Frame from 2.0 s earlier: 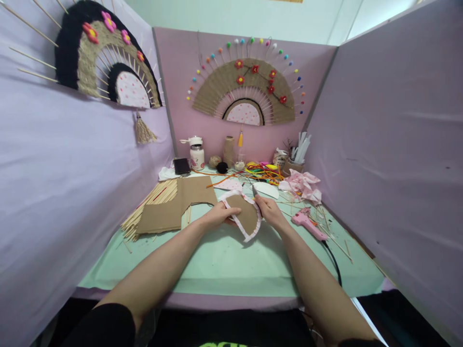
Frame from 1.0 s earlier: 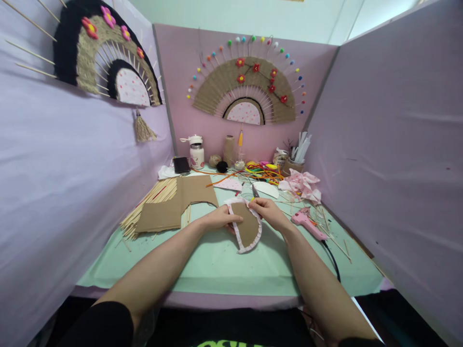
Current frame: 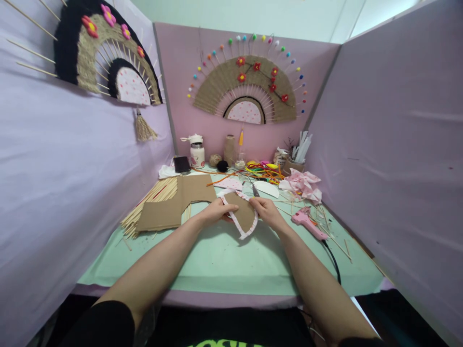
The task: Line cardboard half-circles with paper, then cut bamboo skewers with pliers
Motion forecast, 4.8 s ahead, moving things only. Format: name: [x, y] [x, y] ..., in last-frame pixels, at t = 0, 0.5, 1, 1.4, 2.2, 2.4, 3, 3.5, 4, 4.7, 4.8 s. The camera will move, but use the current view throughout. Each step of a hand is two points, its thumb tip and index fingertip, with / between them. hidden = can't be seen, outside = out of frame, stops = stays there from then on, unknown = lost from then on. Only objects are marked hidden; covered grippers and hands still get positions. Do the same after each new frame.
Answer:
paper-lined cardboard half-circle: [241, 213] [238, 206] [234, 200] [232, 198] [235, 201] [235, 200] [236, 198] [239, 196] stops
pink hot glue gun: [309, 224] [309, 224] [309, 224] [309, 224] [305, 220] [307, 217] [281, 210] [254, 222] stops
left hand: [241, 208]/[239, 204] [237, 202]/[237, 197] [234, 192]/[238, 195] [233, 191]/[234, 191] [235, 195]/[237, 194] [236, 196]/[238, 195] [236, 198]/[239, 195] [238, 202]/[238, 208] [241, 204]/[243, 206] stops
right hand: [250, 198]/[252, 210] [250, 198]/[254, 211] [244, 201]/[247, 213] [262, 201]/[261, 203] [302, 222]/[311, 221] [306, 217]/[312, 218] [272, 219]/[266, 212] [251, 231]/[248, 226] stops

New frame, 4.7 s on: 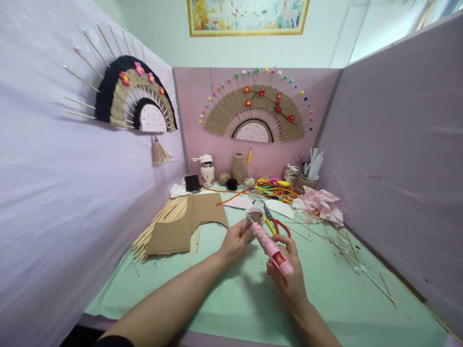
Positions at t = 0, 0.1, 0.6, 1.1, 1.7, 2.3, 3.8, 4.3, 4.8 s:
paper-lined cardboard half-circle: [254, 218] [254, 217] [253, 218] [252, 217] [251, 219] [250, 219] [248, 216] [245, 222] [250, 227]
pink hot glue gun: [271, 249] [272, 248] [272, 247] [273, 246] [275, 242] [276, 240] [275, 240] [328, 232] [336, 245]
left hand: [254, 227]/[257, 228] [255, 227]/[257, 228] [254, 226]/[257, 225] [253, 225]/[258, 222] [252, 224]/[256, 223] [251, 223]/[254, 218] [249, 219]/[251, 213] [243, 215]/[245, 216] [248, 220]/[251, 220]
right hand: [268, 259]/[266, 255] [269, 259]/[266, 255] [269, 257]/[267, 256] [269, 255]/[268, 253] [271, 253]/[269, 246] [272, 249]/[270, 247] [271, 250]/[272, 243] [320, 235]/[327, 238] unknown

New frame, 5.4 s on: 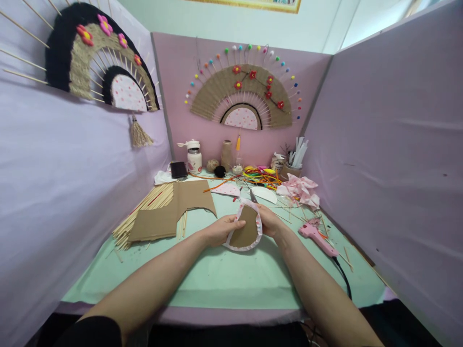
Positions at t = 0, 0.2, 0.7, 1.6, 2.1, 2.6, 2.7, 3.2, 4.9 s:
paper-lined cardboard half-circle: [245, 227] [245, 226] [242, 224] [245, 237] [241, 234] [240, 232] [240, 232] [238, 223] [246, 207]
left hand: [246, 223]/[250, 225] [246, 221]/[249, 225] [244, 218]/[246, 221] [250, 231]/[249, 236] [247, 227]/[246, 231] [246, 224]/[246, 229] [246, 224]/[246, 229] [242, 215]/[242, 216] unknown
right hand: [243, 206]/[242, 212] [247, 200]/[247, 210] [253, 199]/[250, 213] [247, 208]/[251, 220] [247, 205]/[253, 218] [245, 206]/[253, 219] [244, 207]/[252, 219] [245, 204]/[250, 215] [253, 197]/[256, 208]

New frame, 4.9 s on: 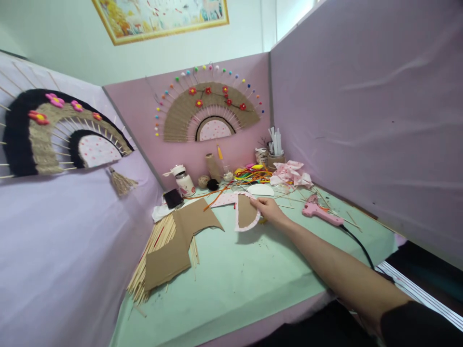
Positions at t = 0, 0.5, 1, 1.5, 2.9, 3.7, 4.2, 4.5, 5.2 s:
paper-lined cardboard half-circle: [247, 212] [247, 213] [248, 206] [236, 203] [236, 211] [238, 212] [241, 204] stops
right hand: [250, 200]/[257, 209] [250, 200]/[258, 209] [254, 194]/[260, 205] [246, 207]/[247, 209] [252, 198]/[256, 208] [249, 202]/[257, 212] [248, 205]/[254, 209] [247, 206]/[253, 210] [246, 209]/[254, 214]

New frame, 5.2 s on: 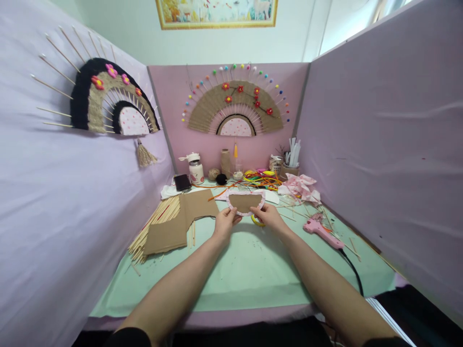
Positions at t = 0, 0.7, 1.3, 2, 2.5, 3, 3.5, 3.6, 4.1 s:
paper-lined cardboard half-circle: [245, 202] [224, 200] [222, 197] [222, 191] [212, 190] stops
scissors with yellow and red handles: [258, 220] [261, 209] [263, 203] [262, 203] [250, 208] [247, 210] stops
left hand: [239, 206]/[239, 210] [227, 201]/[227, 198] [228, 201]/[224, 198] [225, 198]/[220, 198] [211, 195]/[209, 192] stops
right hand: [250, 207]/[256, 214] [262, 198]/[264, 205] [259, 207]/[263, 205] [253, 203]/[260, 202] [245, 215]/[252, 206] [245, 217]/[250, 206] [247, 217]/[250, 207] [247, 217]/[250, 208] [246, 218]/[253, 214]

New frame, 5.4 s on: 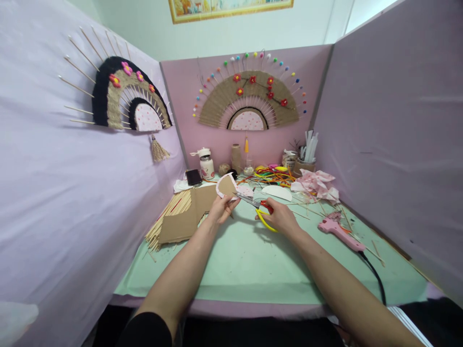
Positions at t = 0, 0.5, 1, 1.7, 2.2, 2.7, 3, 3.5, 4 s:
paper-lined cardboard half-circle: [226, 186] [229, 184] [253, 206] [250, 222] [233, 211] [240, 234] [251, 197] [242, 203] [215, 196]
scissors with yellow and red handles: [260, 207] [272, 201] [275, 196] [265, 206] [272, 203] [263, 209] [281, 197] [271, 202] [260, 204]
left hand: [233, 196]/[229, 187] [234, 196]/[231, 186] [252, 219]/[254, 206] [250, 206]/[252, 204] [239, 201]/[243, 195] [250, 220]/[253, 214] [240, 200]/[246, 200] [249, 205]/[256, 211] [223, 193]/[229, 194]
right hand: [259, 213]/[266, 211] [262, 200]/[275, 204] [264, 198]/[270, 201] [256, 207]/[265, 206] [261, 201]/[270, 202] [254, 217]/[261, 215] [266, 200]/[274, 201] [258, 203]/[268, 203] [259, 209]/[265, 203]

